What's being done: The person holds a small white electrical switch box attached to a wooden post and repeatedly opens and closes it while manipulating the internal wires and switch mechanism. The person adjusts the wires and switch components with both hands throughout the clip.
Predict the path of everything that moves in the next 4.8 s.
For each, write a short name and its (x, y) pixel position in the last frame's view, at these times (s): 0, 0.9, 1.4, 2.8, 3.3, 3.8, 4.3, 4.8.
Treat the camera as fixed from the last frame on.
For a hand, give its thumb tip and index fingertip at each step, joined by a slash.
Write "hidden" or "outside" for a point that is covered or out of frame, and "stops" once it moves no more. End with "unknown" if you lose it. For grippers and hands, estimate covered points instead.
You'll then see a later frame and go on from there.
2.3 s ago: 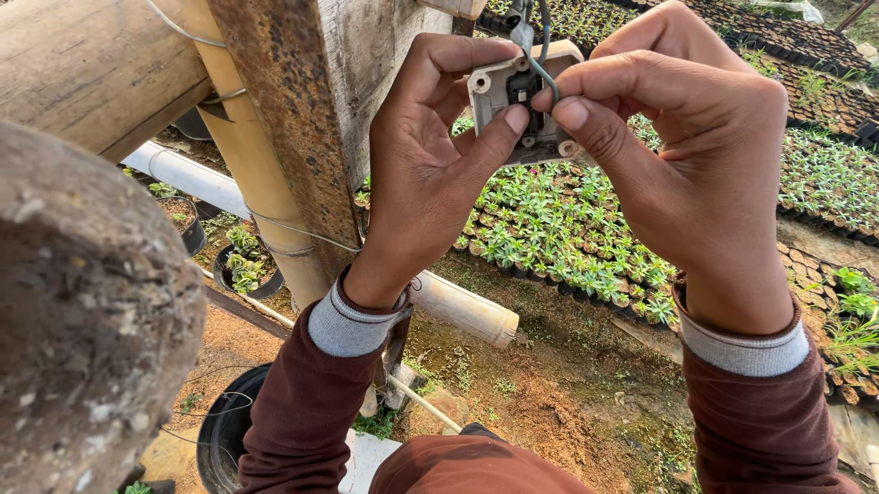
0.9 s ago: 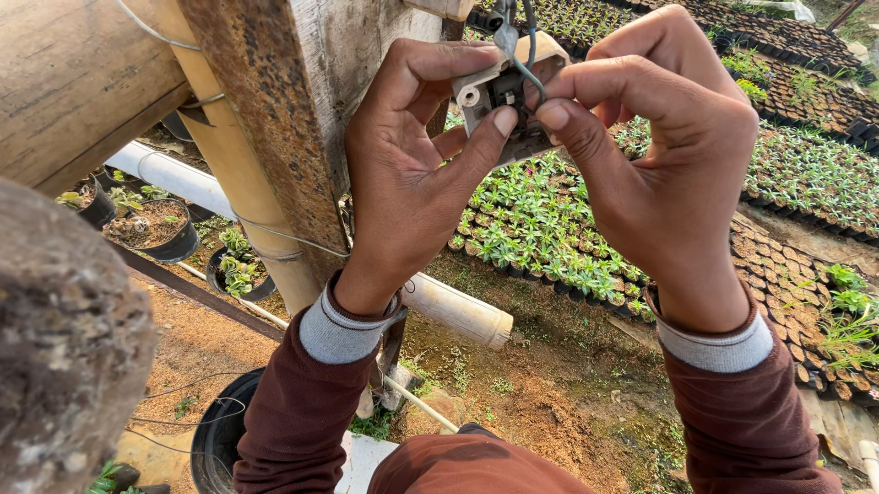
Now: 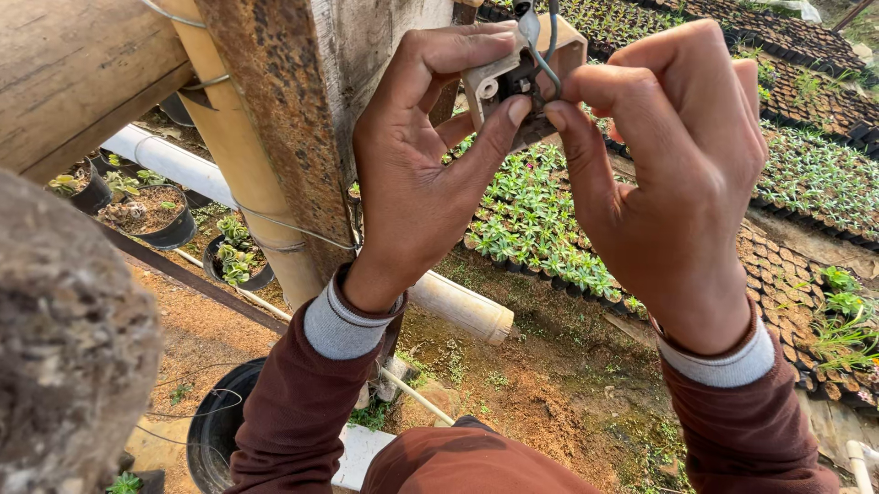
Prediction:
white electrical switch box: (525, 82) (519, 77) (518, 69) (539, 101) (538, 99) (538, 98) (539, 87) (540, 94)
grey electrical wires: (545, 66) (542, 64) (540, 59) (584, 56) (588, 63) (590, 61) (562, 61) (565, 55)
left hand: (525, 107)/(501, 66) (522, 107)/(498, 64) (516, 103)/(496, 63) (530, 121)/(510, 61) (534, 136)/(512, 58) (531, 132)/(513, 54) (538, 132)/(512, 49) (549, 151)/(514, 55)
right hand: (581, 127)/(588, 110) (555, 107)/(578, 104) (546, 90)/(565, 93) (595, 111)/(609, 97) (599, 119)/(617, 109) (598, 114)/(621, 117) (555, 125)/(593, 125) (551, 117)/(563, 106)

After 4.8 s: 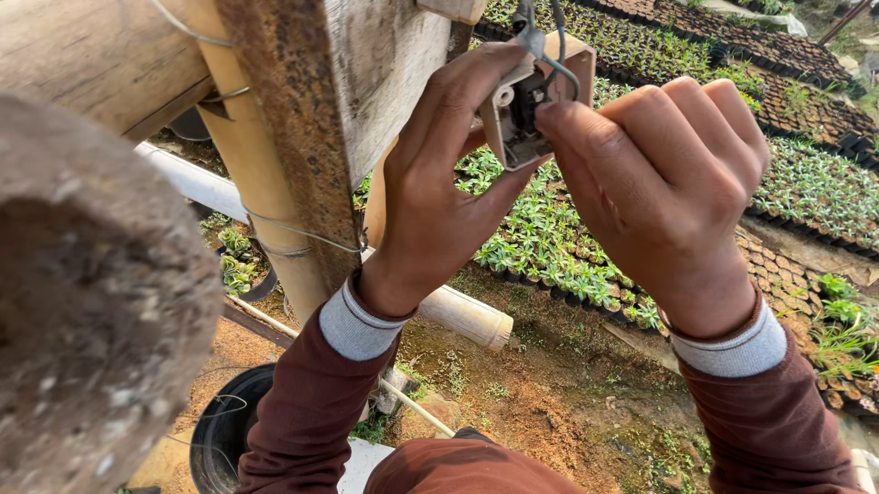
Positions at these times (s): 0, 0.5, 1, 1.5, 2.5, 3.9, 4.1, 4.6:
white electrical switch box: (536, 100) (533, 98) (531, 96) (529, 92) (539, 97) (554, 92) (548, 91) (534, 86)
grey electrical wires: (558, 65) (564, 41) stops
left hand: (544, 154)/(511, 65) (524, 158)/(506, 65) (531, 150)/(506, 68) (527, 134)/(505, 71) (531, 139)/(511, 74) (552, 142)/(525, 68) (547, 138)/(534, 67) (520, 128)/(514, 64)
right hand: (546, 122)/(556, 111) (590, 83)/(599, 83) (537, 116)/(563, 114) (532, 125)/(560, 135) (545, 115)/(567, 120) (566, 124)/(585, 100) (559, 109)/(581, 89) (546, 98)/(567, 99)

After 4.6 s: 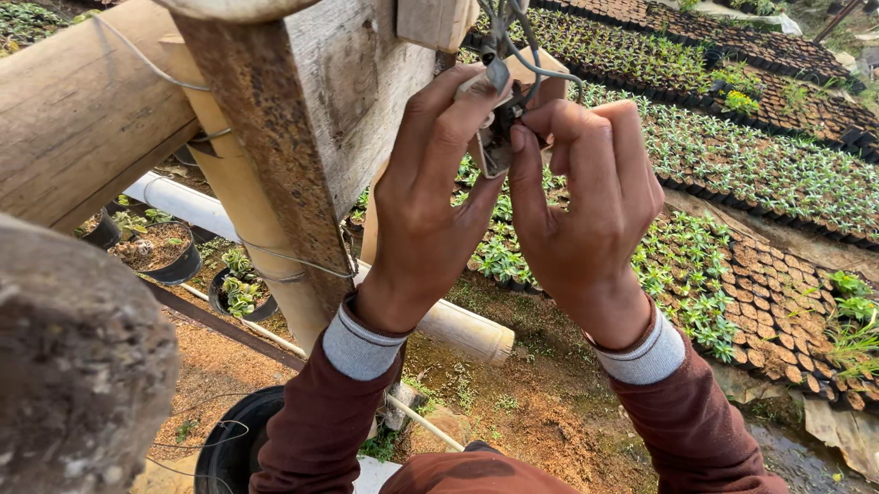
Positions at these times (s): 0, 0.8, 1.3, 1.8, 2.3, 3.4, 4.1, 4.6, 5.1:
white electrical switch box: (511, 113) (506, 119) (507, 136) (495, 137) (469, 142) (476, 134) (489, 144) stops
grey electrical wires: (536, 70) (536, 70) (520, 67) (511, 70) (503, 74) (518, 71) (511, 83) hidden hidden
left hand: (501, 151)/(487, 94) (507, 162)/(478, 97) (526, 187)/(482, 93) (480, 144)/(481, 90) (466, 126)/(488, 114) (475, 111)/(493, 114) (491, 129)/(501, 128) (488, 129)/(497, 116) (494, 122)/(497, 128)
right hand: (523, 123)/(543, 124) (534, 127)/(548, 116) (530, 106)/(511, 106) (565, 138)/(535, 103) (542, 129)/(511, 102) (550, 107)/(521, 85) (573, 143)/(538, 115) (567, 121)/(515, 104) (578, 118)/(532, 103)

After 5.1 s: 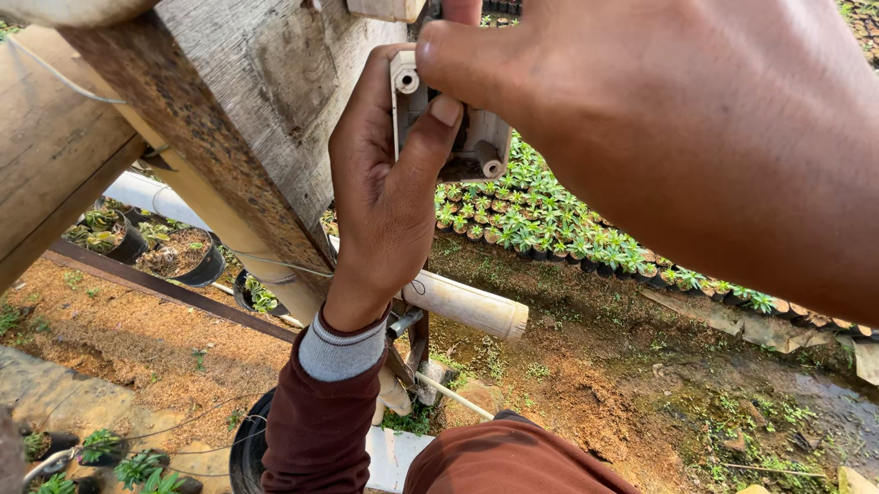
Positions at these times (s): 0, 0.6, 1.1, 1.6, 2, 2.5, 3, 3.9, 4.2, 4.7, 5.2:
white electrical switch box: (449, 117) (450, 115) (460, 103) (468, 106) (456, 105) (452, 105) (452, 111) (426, 115) (434, 119) (442, 114) (441, 111)
grey electrical wires: hidden (438, 27) (472, 38) (479, 32) (468, 38) (465, 38) (463, 40) (442, 45) (448, 42) (456, 43) (456, 44)
left hand: (446, 95)/(458, 101) (436, 100)/(455, 78) (467, 117)/(466, 71) (469, 114)/(470, 71) (456, 116)/(455, 69) (457, 112)/(452, 72) (445, 128)/(441, 47) (431, 124)/(431, 72) (431, 128)/(433, 50) (437, 123)/(433, 44) (438, 124)/(434, 57)
right hand: (542, 78)/(489, 68) (519, 98)/(495, 79) (580, 94)/(522, 74) (586, 77)/(539, 50) (562, 62)/(522, 68) (553, 65)/(520, 73) (550, 71)/(519, 74) (517, 94)/(495, 89) (516, 88)/(488, 84) (526, 90)/(484, 82) (524, 95)/(492, 82)

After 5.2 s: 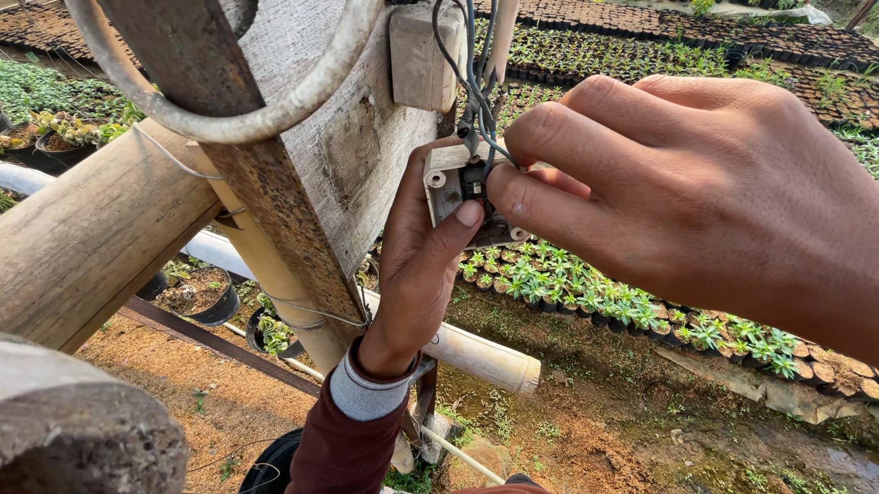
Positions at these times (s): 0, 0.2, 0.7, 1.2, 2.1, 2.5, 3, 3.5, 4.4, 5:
white electrical switch box: (474, 193) (478, 194) (468, 194) (461, 192) (459, 192) (478, 198) (495, 194) (486, 195) (484, 192) (503, 186)
grey electrical wires: (490, 141) (496, 142) (495, 142) (495, 138) (506, 144) (508, 149) (518, 140) (517, 141) (513, 146) (536, 148)
left hand: (471, 206)/(469, 148) (475, 206)/(473, 150) (484, 213)/(462, 143) (479, 217)/(453, 144) (476, 214)/(446, 146) (495, 224)/(466, 157) (509, 223)/(478, 149) (503, 219)/(468, 149) (503, 221)/(472, 151) (507, 259)/(464, 154)
right hand: (551, 193)/(524, 181) (559, 193)/(524, 181) (540, 196)/(508, 182) (509, 213)/(489, 176) (488, 194)/(511, 154) (503, 201)/(533, 169) (530, 180)/(558, 169) (523, 178)/(548, 170) (522, 193)/(535, 181) (505, 218)/(525, 183)

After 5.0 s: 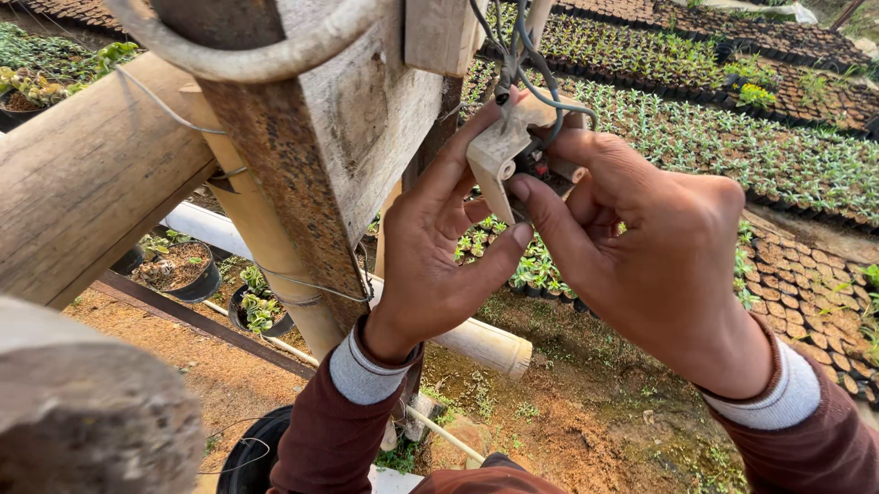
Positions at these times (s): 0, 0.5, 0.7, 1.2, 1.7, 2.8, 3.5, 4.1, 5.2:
white electrical switch box: (523, 154) (532, 157) (544, 156) (553, 153) (548, 149) (562, 180) (555, 187) (571, 156) (563, 150)
left hand: (522, 231)/(482, 118) (543, 217)/(495, 97) (541, 234)/(503, 114) (554, 225)/(518, 107) (544, 216)/(515, 109) (568, 262)/(512, 131) (570, 267)/(510, 131) (557, 224)/(513, 114) (544, 177)/(514, 111)
right hand: (526, 186)/(550, 149) (533, 183)/(559, 149) (549, 179)/(580, 142) (568, 180)/(605, 147) (561, 166)/(602, 140) (610, 231)/(623, 212) (600, 239)/(619, 220) (600, 241)/(599, 191) (566, 262)/(594, 183)

